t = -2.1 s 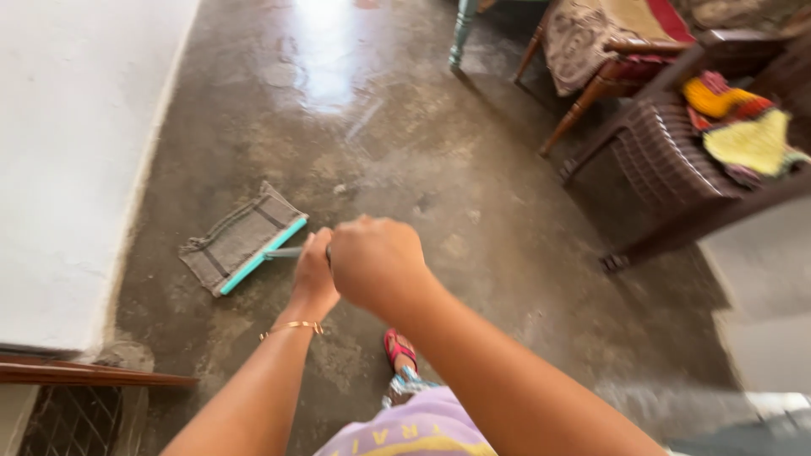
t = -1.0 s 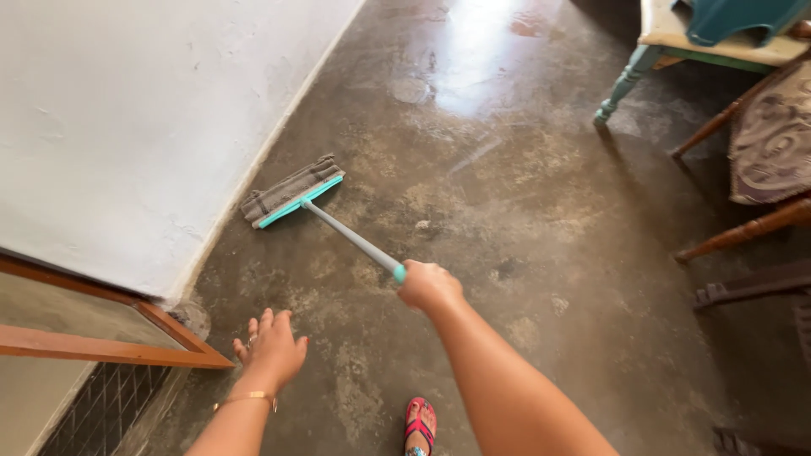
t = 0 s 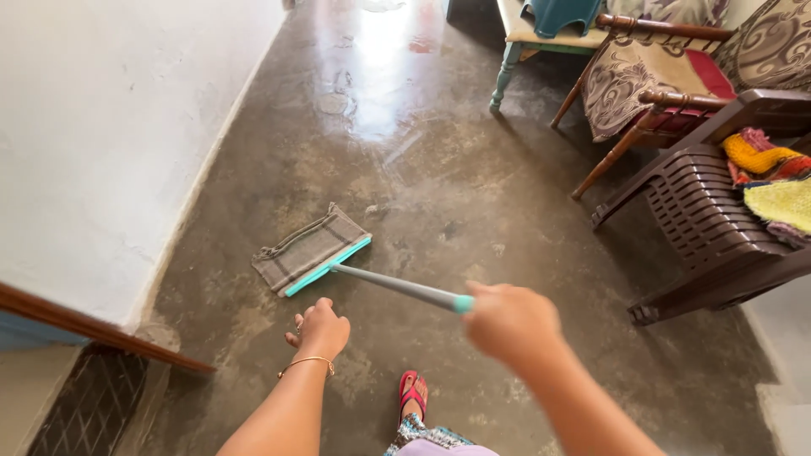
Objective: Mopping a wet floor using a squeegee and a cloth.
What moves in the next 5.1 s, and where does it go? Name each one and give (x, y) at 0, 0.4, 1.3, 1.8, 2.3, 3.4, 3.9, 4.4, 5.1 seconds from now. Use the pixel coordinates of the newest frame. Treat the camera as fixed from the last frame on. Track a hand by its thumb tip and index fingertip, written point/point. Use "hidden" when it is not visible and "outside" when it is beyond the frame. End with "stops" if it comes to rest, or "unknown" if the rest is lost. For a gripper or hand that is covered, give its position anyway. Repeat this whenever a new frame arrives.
teal squeegee with gray handle: (333, 265) (313, 195) (301, 161) (282, 246) (264, 290) (273, 172) (278, 218) (274, 285) (316, 207)
gray-brown striped floor cloth: (309, 248) (299, 186) (287, 151) (261, 228) (242, 271) (259, 162) (251, 208) (258, 261) (305, 196)
left hand: (341, 322)/(327, 302) (318, 283)/(308, 264) (310, 260)/(292, 244) (302, 321)/(284, 304) (287, 319)/(274, 296) (266, 261)/(239, 242) (254, 262)/(237, 240) (307, 290)/(297, 270) (310, 268)/(301, 243)
right hand: (478, 313)/(474, 301) (413, 251)/(408, 246) (397, 234)/(398, 232) (413, 310)/(418, 298) (365, 312)/(378, 294) (382, 256)/(372, 233) (452, 207)/(463, 186) (358, 296)/(378, 279) (352, 217)/(364, 210)

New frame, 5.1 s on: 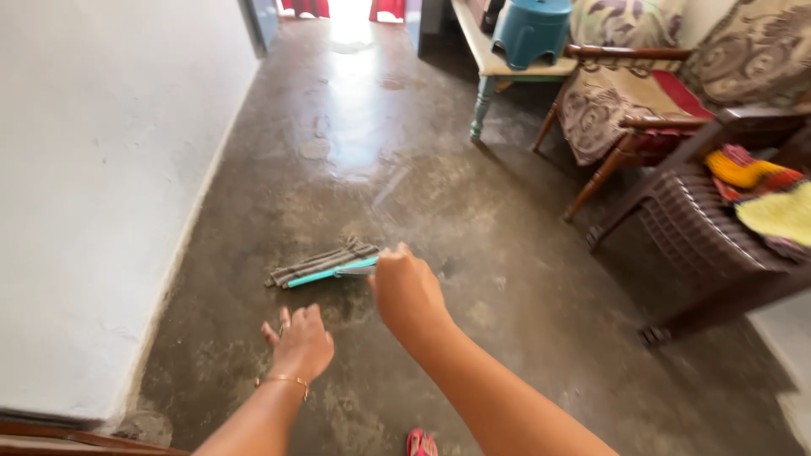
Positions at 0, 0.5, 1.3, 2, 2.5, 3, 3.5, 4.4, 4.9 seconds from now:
teal squeegee with gray handle: (337, 272) (350, 242) (384, 320) (362, 294) (383, 199) (381, 194) (373, 266) (396, 311) (427, 219)
gray-brown striped floor cloth: (324, 262) (338, 237) (308, 317) (344, 279) (372, 190) (370, 185) (358, 250) (380, 294) (417, 211)
left hand: (328, 332)/(315, 305) (342, 311)/(316, 291) (407, 277)/(401, 266) (390, 334)/(381, 325) (382, 311)/(367, 295) (345, 308)/(331, 291) (350, 344)/(336, 320) (434, 346)/(440, 335) (451, 304)/(416, 277)
right hand: (375, 280)/(386, 271) (358, 202)/(359, 200) (362, 236)/(381, 265) (375, 392)/(387, 398) (427, 282)/(432, 285) (421, 237)/(423, 244) (467, 276)/(467, 293) (419, 367)/(425, 381) (479, 267)/(474, 266)

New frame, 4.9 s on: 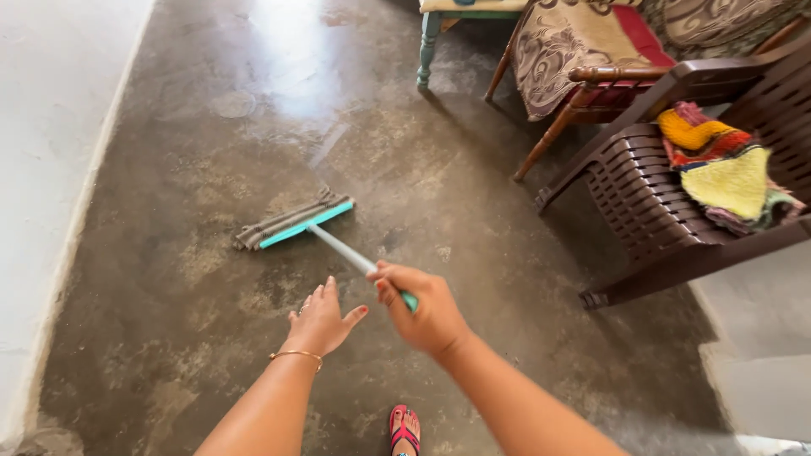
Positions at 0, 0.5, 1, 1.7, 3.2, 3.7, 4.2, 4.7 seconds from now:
teal squeegee with gray handle: (310, 227) (314, 156) (320, 232) outside (508, 183) (504, 275) (533, 278) (498, 180)
gray-brown striped floor cloth: (294, 217) (299, 148) (299, 213) (310, 434) (490, 164) (491, 247) (523, 248) (489, 168)
left hand: (366, 312)/(325, 279) (329, 302)/(297, 275) (314, 331)/(288, 298) (428, 409)/(396, 369) (546, 240)/(543, 232) (559, 324)/(548, 309) (489, 314)/(473, 284) (467, 249)/(451, 228)
right hand: (382, 287)/(377, 284) (377, 237)/(378, 220) (386, 267)/(383, 258) outside (627, 208)/(621, 226) (649, 318)/(636, 340) (656, 329)/(628, 341) (567, 234)/(557, 241)

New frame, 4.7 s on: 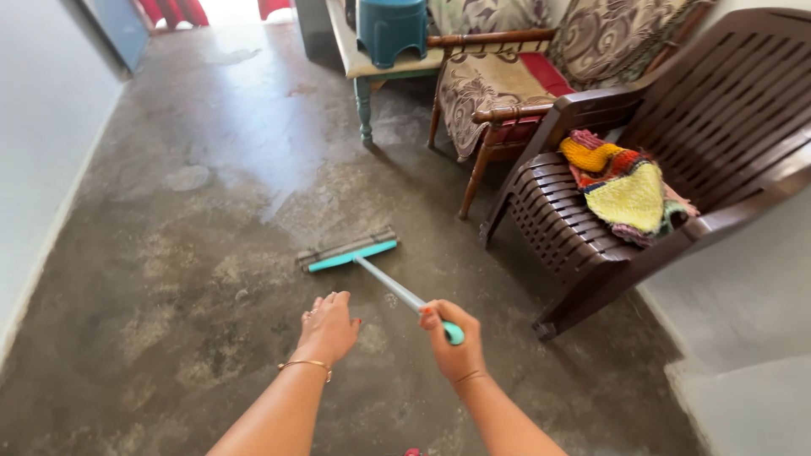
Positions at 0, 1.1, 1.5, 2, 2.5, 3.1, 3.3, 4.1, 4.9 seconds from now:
teal squeegee with gray handle: (357, 257) (382, 341) outside (398, 384) (437, 245) (423, 239) (420, 269) (433, 438) (531, 229)
gray-brown striped floor cloth: (347, 247) (365, 316) outside (385, 364) (429, 233) (411, 225) (404, 250) (421, 402) (523, 217)
left hand: (356, 321)/(344, 299) (332, 395)/(318, 359) (360, 452)/(346, 407) (377, 371)/(366, 334) (391, 307)/(375, 276) (353, 326)/(337, 308) (352, 336)/(336, 317) outside/(488, 441) (568, 295)/(565, 290)
right hand: (428, 310)/(422, 316) (519, 336)/(515, 364) outside (439, 402)/(439, 411) (485, 294)/(484, 294) (507, 273)/(499, 272) (548, 267)/(539, 270) outside (622, 283)/(613, 281)

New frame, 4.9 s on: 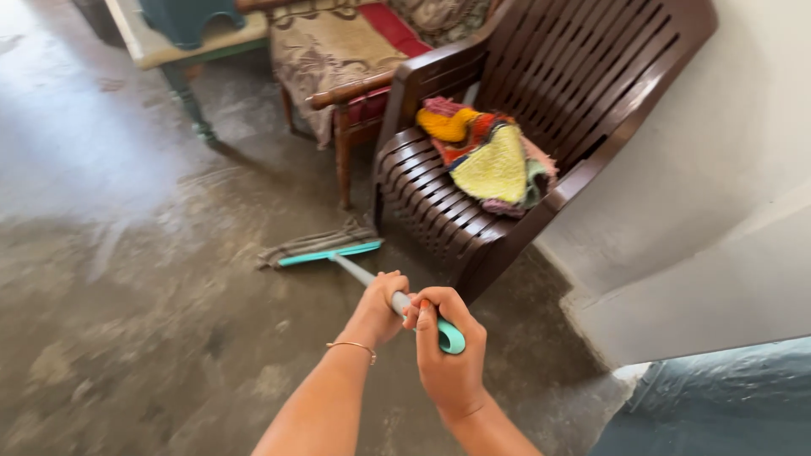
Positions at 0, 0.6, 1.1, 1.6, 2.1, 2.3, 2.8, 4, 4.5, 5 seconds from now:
teal squeegee with gray handle: (333, 256) (342, 262) outside outside (361, 326) (403, 245) (441, 236) outside outside (417, 320)
gray-brown striped floor cloth: (319, 244) (331, 245) outside outside (343, 311) (382, 231) (417, 223) outside (345, 449) (396, 297)
left hand: (410, 300)/(403, 298) (370, 283)/(362, 302) (325, 437)/(342, 433) outside (422, 349)/(421, 343) (445, 303)/(445, 297) (479, 287)/(476, 266) outside (434, 414)/(435, 415) (467, 326)/(466, 326)
right hand: (424, 306)/(414, 306) (384, 326)/(379, 327) outside outside (412, 403)/(406, 438) (452, 318)/(455, 356) (528, 253)/(517, 287) outside outside (531, 296)/(531, 341)

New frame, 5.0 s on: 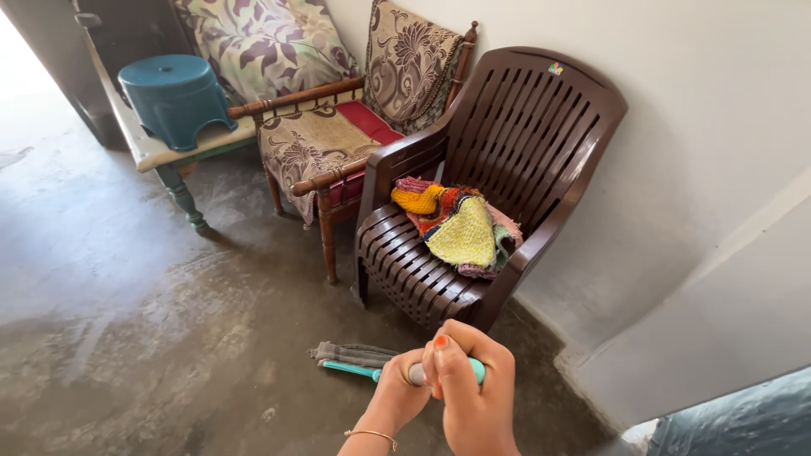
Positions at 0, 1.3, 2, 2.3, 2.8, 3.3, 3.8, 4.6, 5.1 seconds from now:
teal squeegee with gray handle: (375, 374) outside outside outside (376, 388) (374, 349) (391, 448) outside outside
gray-brown striped floor cloth: (355, 355) outside outside outside (375, 370) (368, 334) (393, 416) outside outside
left hand: (434, 376)/(432, 376) outside outside outside (377, 419)/(380, 430) (382, 380)/(386, 388) outside outside outside
right hand: (444, 343)/(447, 380) outside outside outside outside outside outside outside outside

